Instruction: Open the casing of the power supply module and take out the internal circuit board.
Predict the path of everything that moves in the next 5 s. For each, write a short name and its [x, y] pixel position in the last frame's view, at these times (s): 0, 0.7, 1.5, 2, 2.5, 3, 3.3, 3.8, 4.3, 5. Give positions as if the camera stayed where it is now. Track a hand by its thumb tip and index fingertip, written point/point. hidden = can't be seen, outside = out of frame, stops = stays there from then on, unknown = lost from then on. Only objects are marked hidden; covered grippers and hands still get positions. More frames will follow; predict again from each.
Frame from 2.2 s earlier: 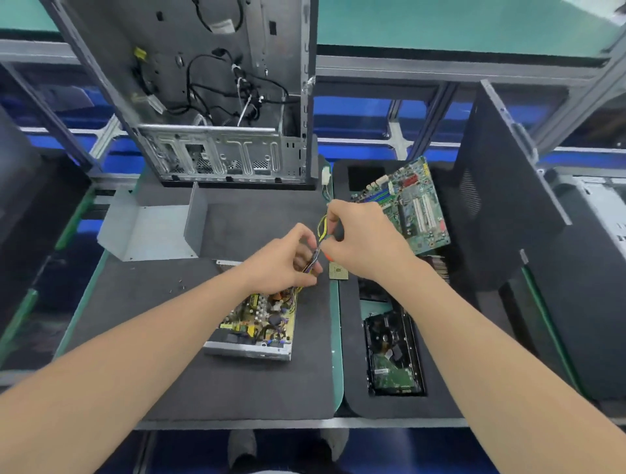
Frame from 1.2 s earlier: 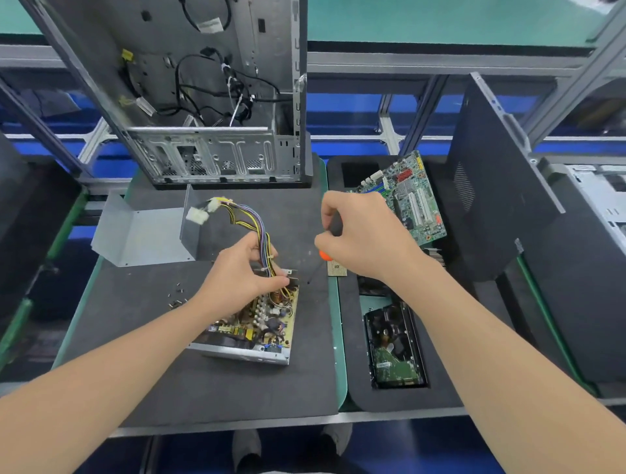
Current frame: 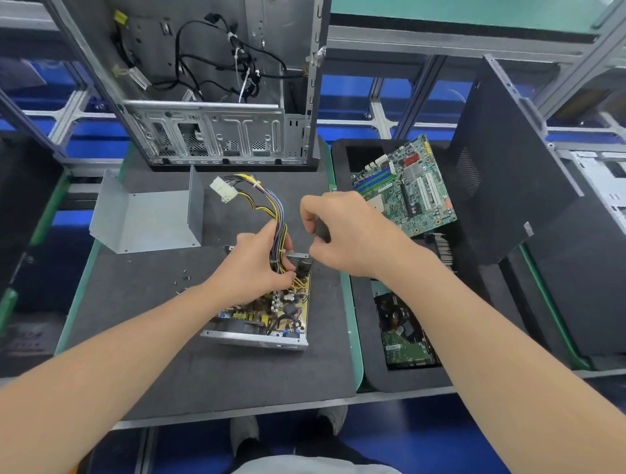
orange and black screwdriver: [320, 233] [308, 249] [309, 246] [305, 249] [309, 238] [309, 233] [309, 230] [300, 222] [301, 230] [301, 241]
yellow and black cable bundle with white connectors: [270, 198] [249, 211] [225, 241] [222, 241] [225, 242] [227, 241] [224, 251] [217, 248] stops
left hand: [292, 276]/[288, 250] [286, 225]/[266, 247] [314, 259]/[314, 253] [319, 254]/[317, 245] [320, 255]/[305, 258] [319, 255]/[311, 255] [317, 254]/[304, 257] [311, 244]/[302, 244] [297, 238]/[279, 254] [308, 243]/[292, 257]
right hand: [321, 240]/[313, 232] [290, 223]/[301, 217] [299, 216]/[310, 215] [299, 212]/[310, 209] [301, 233]/[306, 227] [304, 227]/[309, 224] [299, 233]/[299, 219] [292, 218]/[300, 215] [274, 194]/[299, 197] [276, 194]/[301, 200]

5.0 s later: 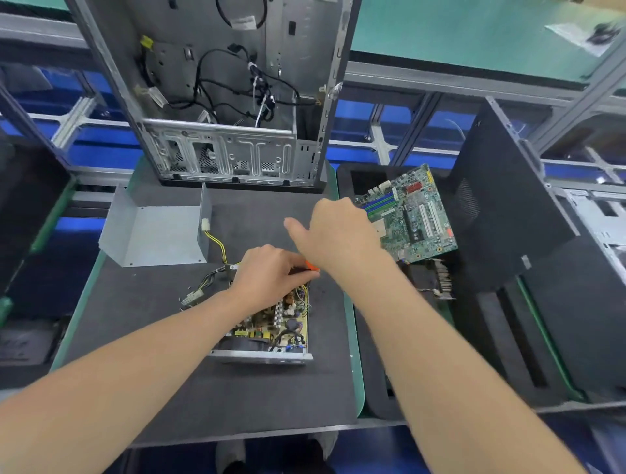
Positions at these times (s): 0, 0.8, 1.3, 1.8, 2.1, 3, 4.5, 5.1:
orange and black screwdriver: [311, 265] [312, 259] [312, 255] [315, 249] [316, 240] [315, 261] [361, 217] [302, 201]
yellow and black cable bundle with white connectors: [225, 268] [225, 268] [225, 270] [225, 269] [225, 269] [225, 270] [234, 263] [251, 261]
small dark screw: hidden hidden hidden hidden hidden hidden [329, 257] [279, 245]
left hand: [316, 266]/[299, 279] [315, 262]/[295, 275] [319, 272]/[314, 264] [321, 273]/[321, 261] [322, 269]/[314, 271] [323, 269]/[318, 261] [334, 260]/[327, 262] [267, 253]/[274, 241]
right hand: [289, 218]/[313, 225] [294, 219]/[316, 225] [303, 253]/[303, 243] [319, 260]/[308, 246] [296, 242]/[319, 229] [295, 228]/[325, 226] [359, 202]/[361, 201] [300, 194]/[303, 191]

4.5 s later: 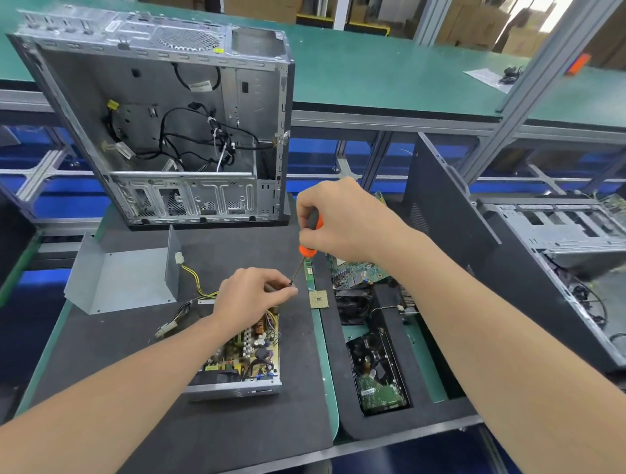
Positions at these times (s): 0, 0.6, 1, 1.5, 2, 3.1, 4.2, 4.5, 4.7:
orange and black screwdriver: [308, 244] [255, 235] [211, 234] [161, 266] [212, 291] [291, 325] [276, 336] [272, 339] [264, 328]
yellow and black cable bundle with white connectors: [201, 298] [216, 295] stops
small dark screw: [291, 283] [236, 276] [204, 280] [151, 354] hidden hidden hidden hidden hidden
left hand: [296, 286]/[290, 289] [232, 285]/[239, 274] [202, 280]/[202, 282] [150, 363]/[145, 358] [171, 322]/[173, 325] [266, 343]/[276, 354] [273, 351]/[281, 363] [277, 351]/[284, 350] [261, 347]/[268, 368]
right hand: [305, 231]/[307, 230] [252, 228]/[254, 226] [210, 226]/[212, 225] [156, 257]/[158, 257] [203, 275]/[209, 277] [287, 329]/[286, 329] [269, 314]/[267, 315] [274, 349]/[264, 345] [258, 325]/[265, 320]

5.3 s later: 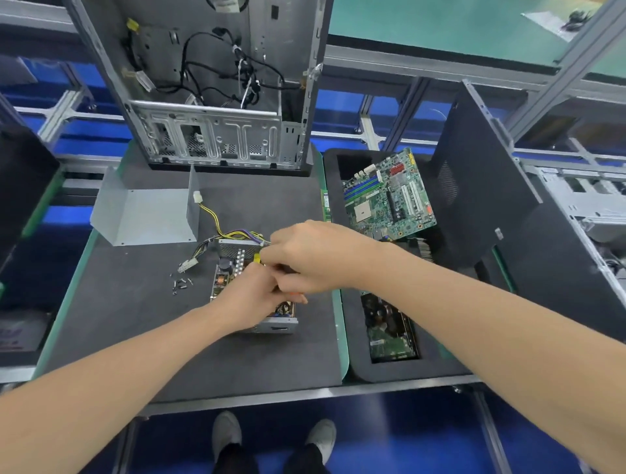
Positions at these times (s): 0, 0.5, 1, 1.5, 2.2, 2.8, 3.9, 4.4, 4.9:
orange and black screwdriver: hidden hidden hidden [298, 298] [296, 289] hidden [291, 280] stops
left hand: [296, 294]/[302, 300] [302, 301]/[301, 301] [276, 291]/[272, 303] [291, 289]/[298, 311] [285, 286]/[297, 305] [289, 289]/[302, 301] [289, 289]/[297, 300] [272, 288]/[277, 303] [283, 285]/[296, 295]
right hand: [279, 270]/[284, 264] [279, 277]/[282, 275] [286, 258]/[282, 257] [280, 245]/[297, 242] [285, 243]/[301, 243] [271, 272]/[286, 269] [283, 265]/[290, 262] [284, 244]/[295, 249] [288, 283]/[287, 273]

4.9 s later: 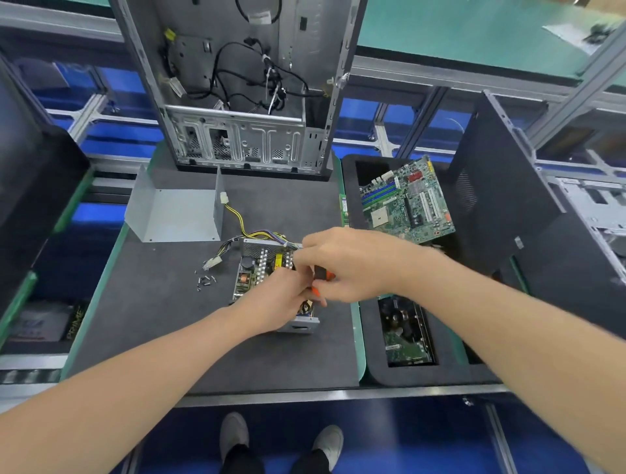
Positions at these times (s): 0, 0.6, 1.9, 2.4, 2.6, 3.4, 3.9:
orange and black screwdriver: [320, 281] [331, 278] [318, 263] [324, 263] [318, 262] [317, 268] [315, 272]
left hand: [304, 285]/[316, 296] [326, 290]/[325, 288] [323, 292]/[325, 294] [324, 285]/[315, 294] [321, 292]/[327, 291] [320, 291]/[323, 293] [318, 286]/[316, 295]
right hand: [314, 282]/[312, 272] [325, 286]/[321, 273] [304, 258]/[330, 254] [305, 268]/[324, 250] [307, 257]/[331, 255] [300, 251]/[329, 256] [307, 280]/[313, 263]

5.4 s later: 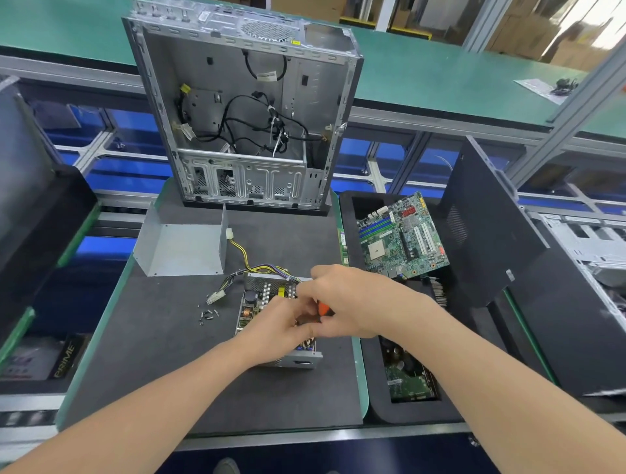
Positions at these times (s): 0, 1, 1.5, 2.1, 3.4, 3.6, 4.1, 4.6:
orange and black screwdriver: [323, 308] [317, 308] [327, 309] [326, 301] [354, 271] [341, 271] [303, 271] [325, 284]
small dark screw: hidden hidden hidden hidden hidden [235, 287] [207, 320] hidden
left hand: [319, 325]/[323, 327] [323, 327]/[316, 335] [328, 323]/[320, 328] [309, 329]/[328, 325] [301, 295]/[304, 300] [231, 292]/[234, 296] [207, 335]/[206, 327] [280, 316]/[285, 318]
right hand: [312, 324]/[318, 311] [299, 325]/[310, 304] [315, 327]/[318, 319] [323, 308]/[320, 304] [348, 272]/[348, 270] [333, 272]/[334, 270] [294, 270]/[296, 269] [318, 282]/[325, 280]

